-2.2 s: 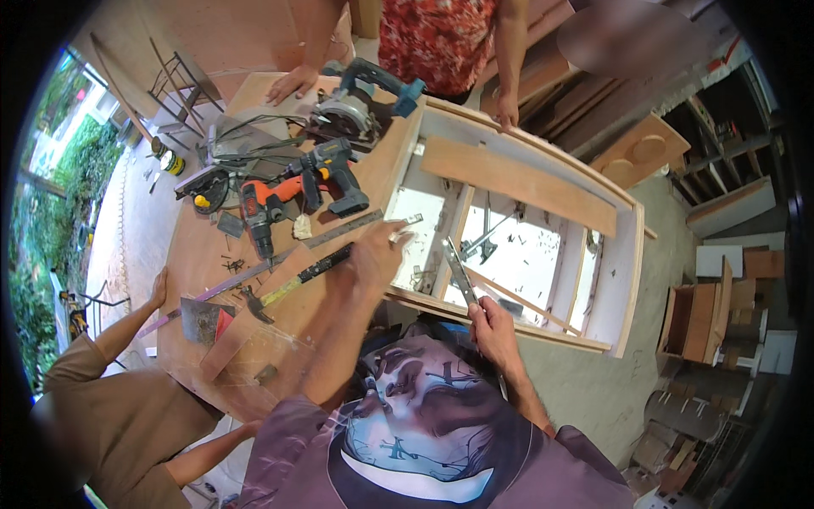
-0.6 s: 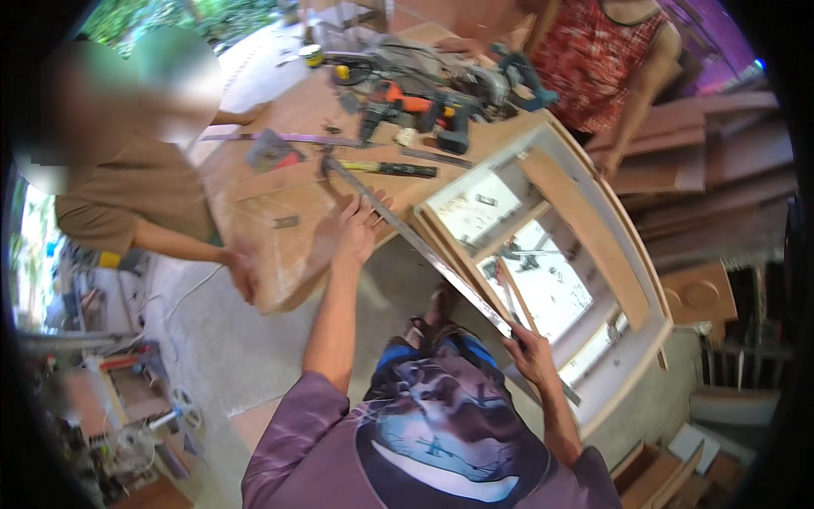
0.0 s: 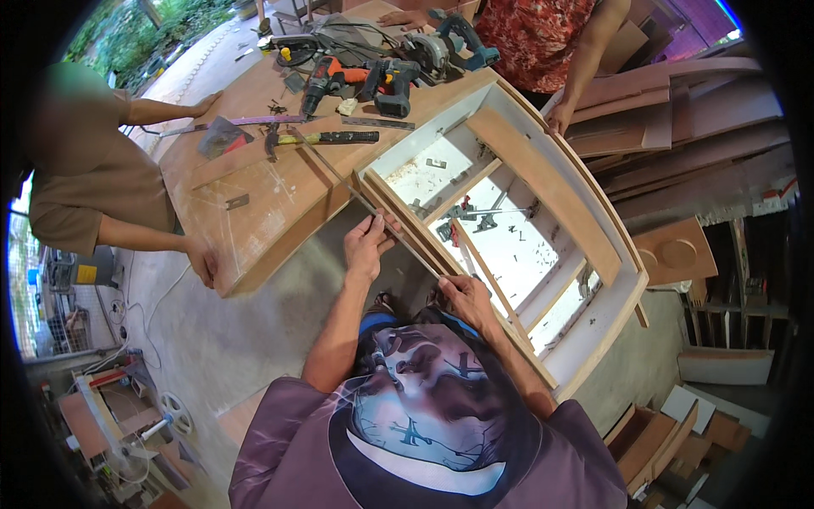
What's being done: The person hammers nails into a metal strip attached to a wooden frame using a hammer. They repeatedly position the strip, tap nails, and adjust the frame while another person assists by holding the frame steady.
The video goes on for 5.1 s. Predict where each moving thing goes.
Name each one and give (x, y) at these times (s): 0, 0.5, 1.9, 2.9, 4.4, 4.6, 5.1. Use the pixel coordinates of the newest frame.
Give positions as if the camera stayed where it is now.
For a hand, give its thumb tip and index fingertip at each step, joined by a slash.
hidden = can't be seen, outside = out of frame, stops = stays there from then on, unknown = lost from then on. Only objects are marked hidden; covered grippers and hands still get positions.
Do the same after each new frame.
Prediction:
long metal piano hinge strip: (410, 247) (424, 246) (402, 229) (395, 247) (427, 230) (416, 248) (381, 259)
left hand: (379, 216)/(383, 211) (391, 212)/(396, 211) (324, 210)/(282, 202) (328, 213)/(291, 213) (316, 203)/(271, 197) (372, 221)/(370, 226) (370, 250)/(363, 243)
right hand: (442, 282)/(442, 285) (453, 272)/(452, 286) (541, 254)/(548, 257) (533, 291)/(531, 289) (544, 273)/(544, 261) (525, 287)/(524, 282) (476, 294)/(472, 284)

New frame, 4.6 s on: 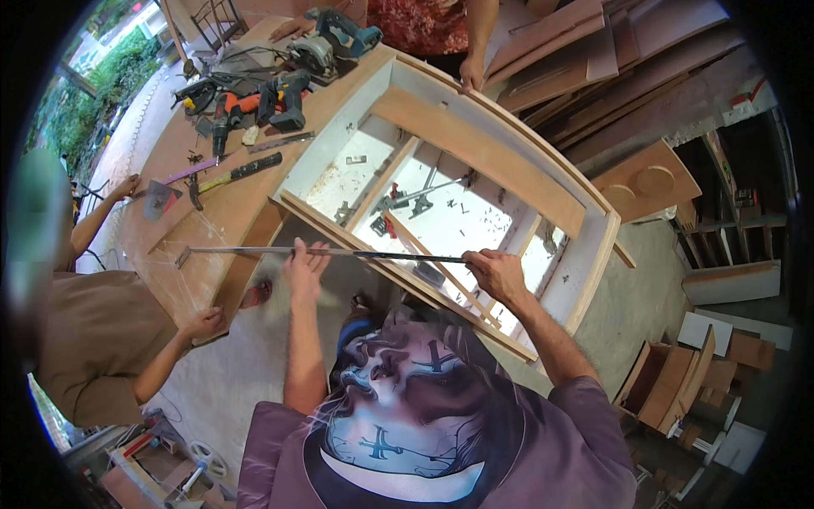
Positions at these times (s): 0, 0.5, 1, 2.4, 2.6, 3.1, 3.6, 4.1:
long metal piano hinge strip: (346, 253) (317, 273) (307, 261) (305, 258) (300, 259) (317, 268) (301, 271) (283, 275)
left hand: (300, 239)/(304, 242) (307, 266)/(302, 260) (321, 263)/(310, 255) (344, 267)/(346, 266) (343, 267)/(348, 273) (335, 273)/(337, 274) (325, 273)/(332, 274) (353, 269)/(367, 279)
right hand: (470, 265)/(467, 260) (419, 284)/(413, 275) (373, 271)/(374, 267) (372, 258)/(371, 255) (372, 260)/(372, 258) (421, 269)/(419, 266) (406, 269)/(407, 267) (373, 268)/(376, 260)

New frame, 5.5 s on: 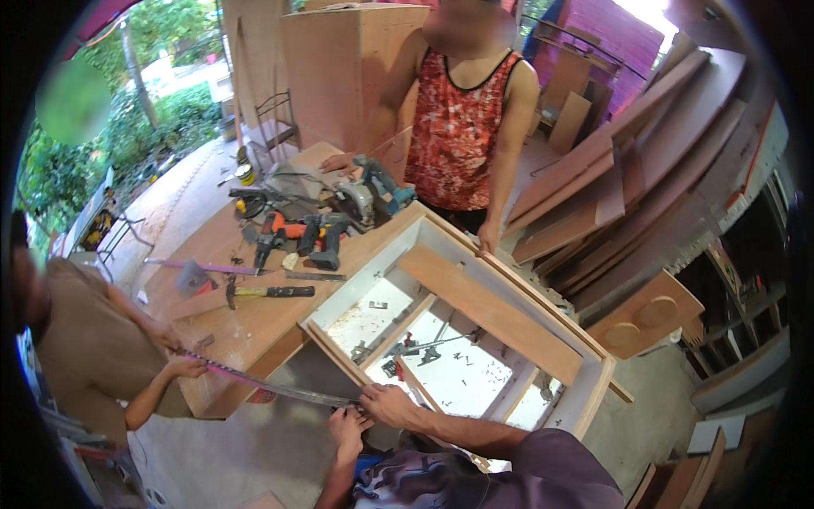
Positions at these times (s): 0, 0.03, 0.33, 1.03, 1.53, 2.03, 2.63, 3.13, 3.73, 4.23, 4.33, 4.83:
long metal piano hinge strip: (270, 386) (266, 385) (265, 385) (266, 387) (283, 388) (279, 385) (274, 382) (287, 386) (290, 378) (252, 374) stops
long plywood board: (493, 312) (493, 312) (493, 312) (493, 312) (493, 312) (493, 312) (493, 312) (493, 312) (493, 312) (489, 313) (486, 315) (373, 390)
left hand: (352, 404)/(358, 406) (353, 403)/(359, 405) (360, 402)/(366, 400) (365, 401)/(364, 389) (361, 400)/(363, 391) (363, 398)/(364, 387) (353, 387)/(365, 384) (346, 389)/(356, 385) (343, 381)/(345, 385) (363, 399)/(366, 407) (376, 395)/(381, 399) (322, 392)/(348, 363)
right hand: (371, 406)/(370, 399) (371, 407)/(369, 400) (387, 412)/(384, 395) (395, 409)/(393, 392) (396, 410)/(391, 395) (399, 404)/(395, 390) (403, 398)/(391, 384) (412, 396)/(417, 397) (489, 336)/(476, 346) (515, 335)/(506, 330) (514, 344)/(506, 338) (432, 433)/(414, 429)

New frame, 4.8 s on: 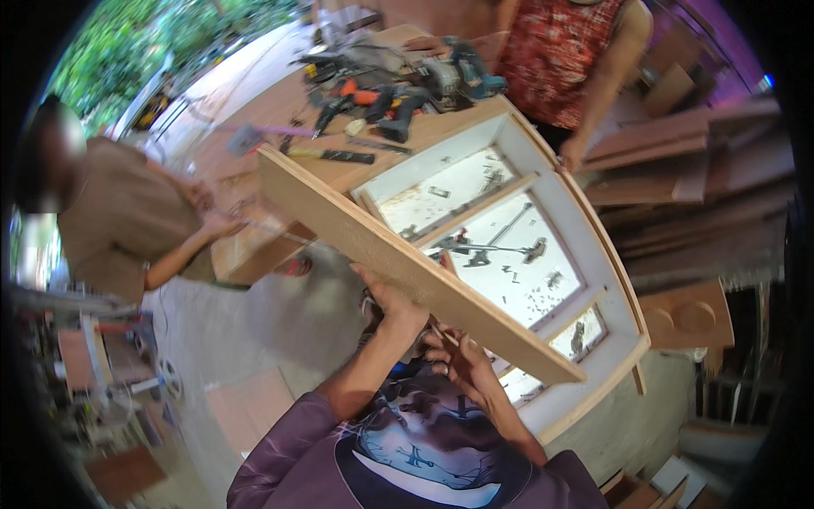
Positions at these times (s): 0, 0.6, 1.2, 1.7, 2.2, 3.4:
long metal piano hinge strip: (287, 233) (287, 233) (287, 233) (287, 233) (332, 243) (340, 245)
long plywood board: (413, 274) (320, 328) (312, 326) (345, 322) (384, 295) (377, 223)
left hand: (356, 266)/(394, 242) (378, 307)/(386, 314) (386, 312)/(389, 319) (356, 316)/(378, 318) (322, 316)/(350, 309) (315, 257)/(332, 249)
right hand: (460, 343)/(442, 333) (315, 296)/(321, 292) (291, 287)/(296, 283) (363, 323)/(376, 315) (436, 296)/(447, 301) (451, 285)/(458, 288)

